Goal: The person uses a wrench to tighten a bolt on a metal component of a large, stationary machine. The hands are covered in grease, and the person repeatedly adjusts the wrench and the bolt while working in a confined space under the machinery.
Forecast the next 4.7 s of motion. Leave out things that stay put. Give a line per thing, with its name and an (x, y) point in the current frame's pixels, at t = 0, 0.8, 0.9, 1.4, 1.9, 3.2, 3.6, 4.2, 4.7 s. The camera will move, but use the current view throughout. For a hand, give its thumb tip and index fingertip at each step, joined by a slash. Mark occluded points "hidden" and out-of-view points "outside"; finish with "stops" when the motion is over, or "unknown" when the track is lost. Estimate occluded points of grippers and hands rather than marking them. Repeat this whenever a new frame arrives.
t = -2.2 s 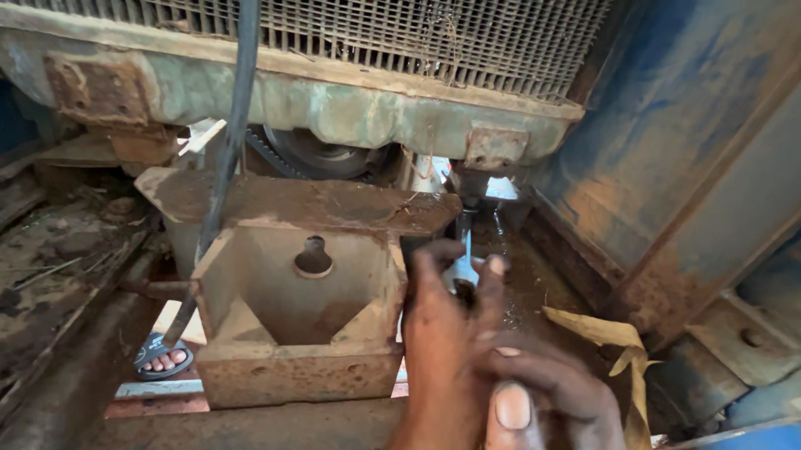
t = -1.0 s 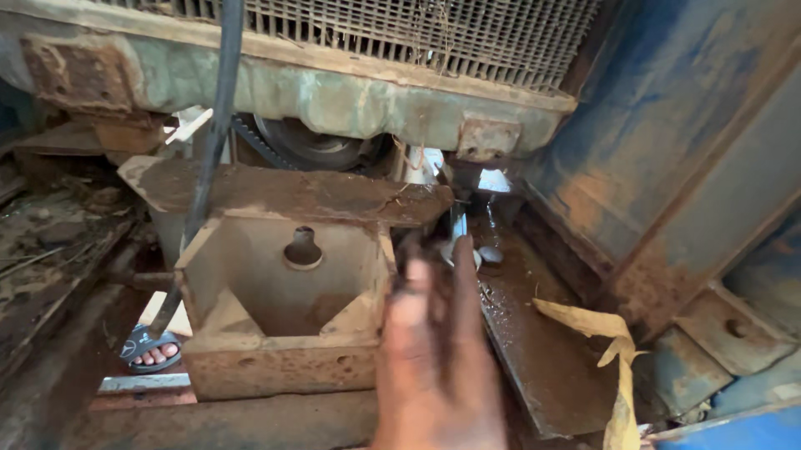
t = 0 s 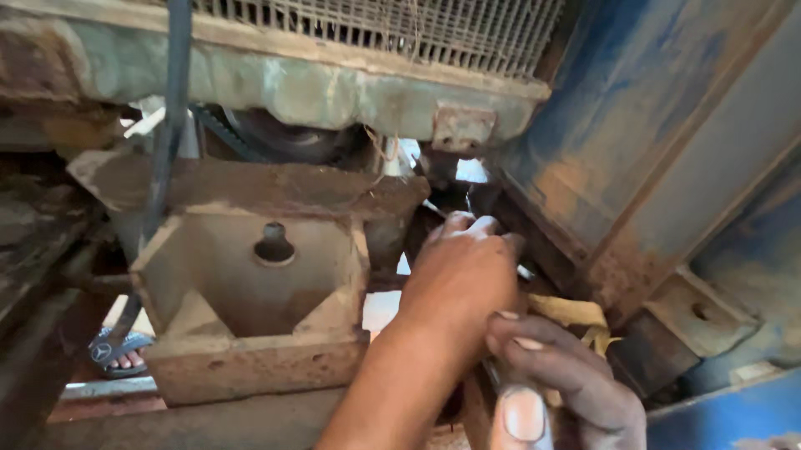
silver open-end wrench: (466, 228) (457, 235) (457, 233) (445, 244) (468, 228) (469, 228) (420, 244) (429, 251) (485, 231)
left hand: (508, 300)/(510, 262) (511, 288)/(478, 235) (512, 292)/(489, 248) (460, 285)/(474, 236) (525, 290)/(494, 247) (534, 278)/(499, 244) (444, 251)/(429, 219) (452, 283)/(431, 233) (486, 295)/(487, 250)
right hand: (512, 410)/(520, 365) (496, 306)/(518, 276) (454, 331)/(446, 308) (450, 419)/(450, 376) (469, 419)/(473, 373) (447, 444)/(447, 393) (470, 380)/(438, 378) (488, 377)/(495, 337) (529, 362)/(506, 336)

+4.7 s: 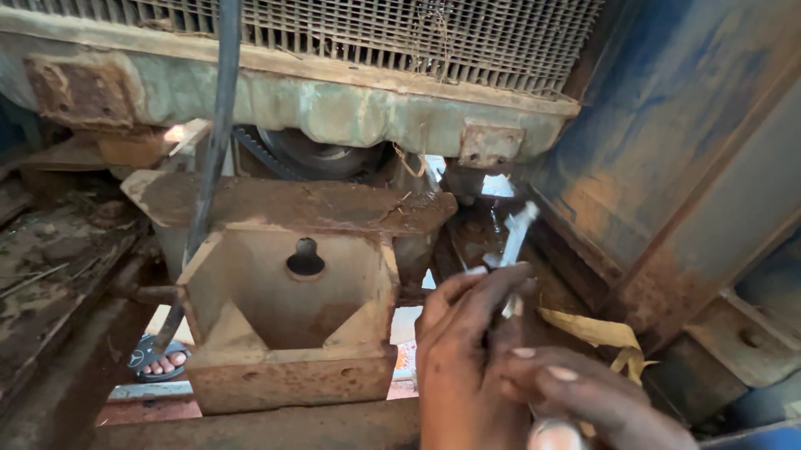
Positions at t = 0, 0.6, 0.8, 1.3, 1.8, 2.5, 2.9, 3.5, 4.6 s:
silver open-end wrench: (513, 247) (502, 249) (495, 251) (517, 241) (500, 239) (476, 237) (456, 240) (441, 255) (501, 259)
left hand: (515, 313)/(516, 267) (558, 312)/(526, 265) (554, 309)/(524, 269) (595, 285)/(548, 271) (573, 276)/(534, 260) (464, 262)/(499, 258) (465, 275)/(449, 253) (454, 304)/(394, 205) (403, 259)/(383, 240)
right hand: (559, 383)/(533, 354) (543, 436)/(522, 399) (538, 412)/(514, 382) (531, 440)/(513, 407) (522, 402)/(489, 401) (475, 295)/(534, 242) (489, 272)/(487, 237) (426, 240)/(444, 194) (486, 257)/(501, 239)

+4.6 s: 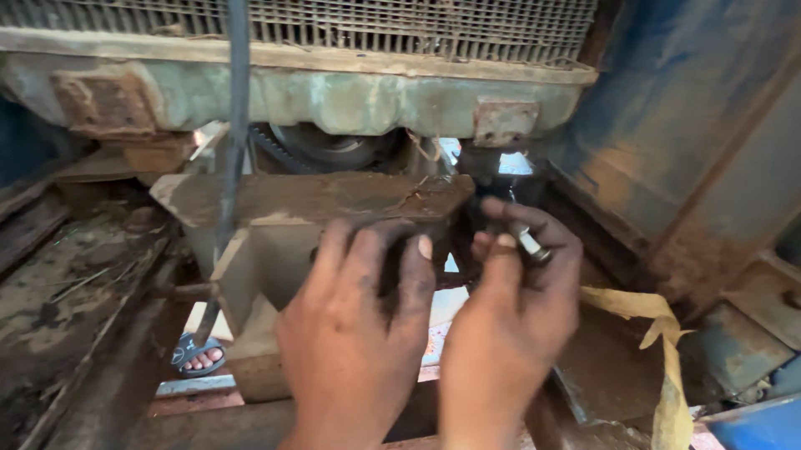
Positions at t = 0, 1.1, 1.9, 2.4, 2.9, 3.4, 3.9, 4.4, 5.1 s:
silver open-end wrench: (522, 239) (525, 209) (541, 206) (529, 204) (527, 217) (526, 216) (516, 208) (513, 206) (486, 248)
left hand: (422, 244)/(402, 227) (458, 240)/(440, 183) (427, 257)/(422, 192) (434, 258)/(426, 195) (432, 255)/(423, 197) (430, 262)/(422, 193) (432, 264)/(422, 195) (428, 254)/(422, 197) (430, 263)/(424, 201)
right hand: (506, 238)/(521, 219) (579, 211)/(582, 201) (581, 206)/(588, 196) (562, 202)/(578, 193) (570, 224)/(580, 210) (578, 232)/(582, 221) (562, 222)/(565, 207) (534, 215)/(544, 199) (462, 232)/(476, 215)

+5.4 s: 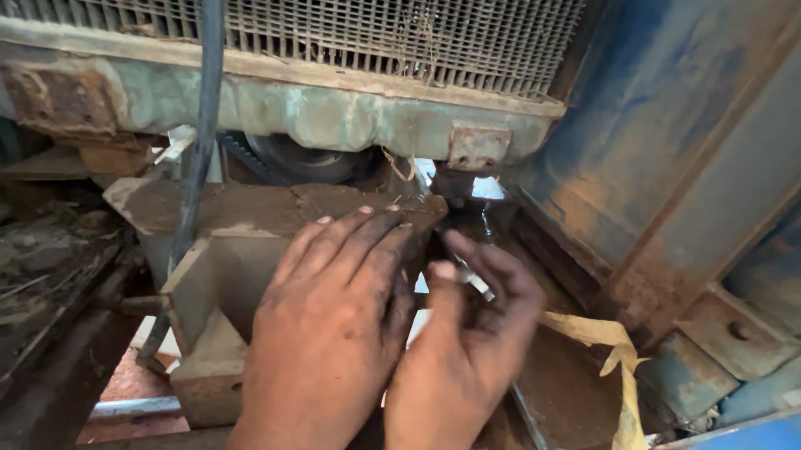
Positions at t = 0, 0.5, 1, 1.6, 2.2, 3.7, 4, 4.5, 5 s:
silver open-end wrench: (473, 279) (485, 250) (501, 232) (505, 238) (499, 233) (452, 266) (476, 247) (502, 250) (497, 239)
left hand: (404, 283)/(399, 225) (401, 280)/(400, 222) (405, 286)/(403, 224) (404, 290)/(402, 227) (404, 290)/(402, 221) (403, 283)/(397, 226) (408, 283)/(404, 233) (410, 283)/(407, 232) (406, 281)/(403, 243)
right hand: (450, 273)/(484, 252) (499, 278)/(533, 254) (567, 257)/(554, 251) (552, 239)/(542, 233) (561, 244)/(554, 218) (430, 252)/(450, 239) (466, 260)/(500, 241) (541, 264)/(548, 264) (538, 247)/(545, 230)

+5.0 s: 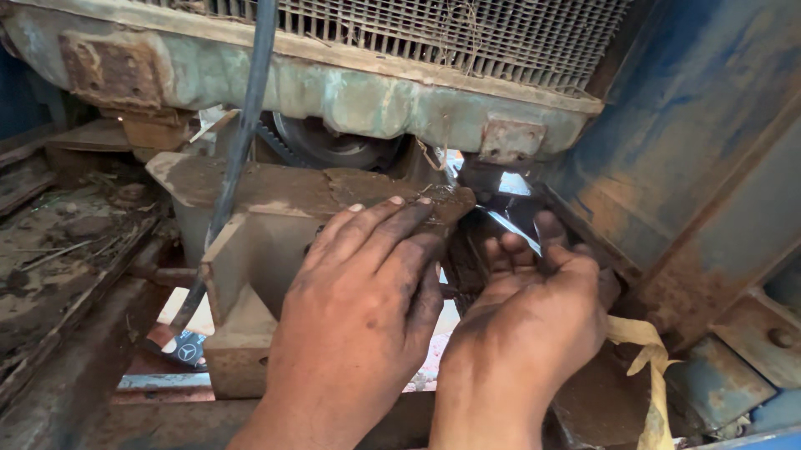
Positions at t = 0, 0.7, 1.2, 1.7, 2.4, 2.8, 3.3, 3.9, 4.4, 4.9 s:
silver open-end wrench: (522, 236) (541, 237) (537, 244) (490, 255) (498, 250) (524, 237) (515, 227) (469, 246) (465, 269) (480, 267)
right hand: (564, 247)/(571, 230) (590, 237)/(571, 211) (576, 242)/(565, 217) (517, 259)/(486, 228) (533, 257)/(506, 223) (572, 237)/(539, 209) (559, 219)/(530, 202) (460, 237)/(465, 207) (456, 262)/(459, 234) (455, 233)/(480, 222)

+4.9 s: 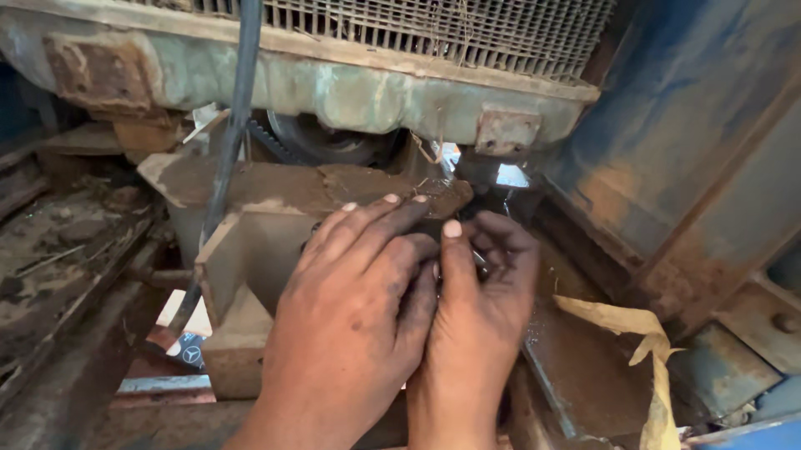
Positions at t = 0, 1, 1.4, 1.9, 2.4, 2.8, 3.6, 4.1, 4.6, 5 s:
silver open-end wrench: (479, 260) (505, 216) (517, 232) (544, 234) (531, 225) (530, 225) (527, 220) (473, 236) (488, 239) (519, 236)
left hand: (431, 274)/(425, 237) (432, 273)/(425, 239) (434, 275)/(428, 243) (433, 271)/(427, 238) (430, 275)/(425, 237) (431, 271)/(425, 238) (430, 268)/(427, 238) (402, 255)/(393, 208) (400, 247)/(388, 211) (401, 234)/(388, 209)
right hand: (453, 227)/(478, 215) (514, 211)/(523, 185) (552, 250)/(578, 250) (597, 262)/(598, 260) (570, 245)/(586, 224) (572, 234)/(576, 210) (558, 227)/(554, 209) (452, 235)/(475, 195) (476, 240)/(498, 224) (524, 240)/(534, 222)

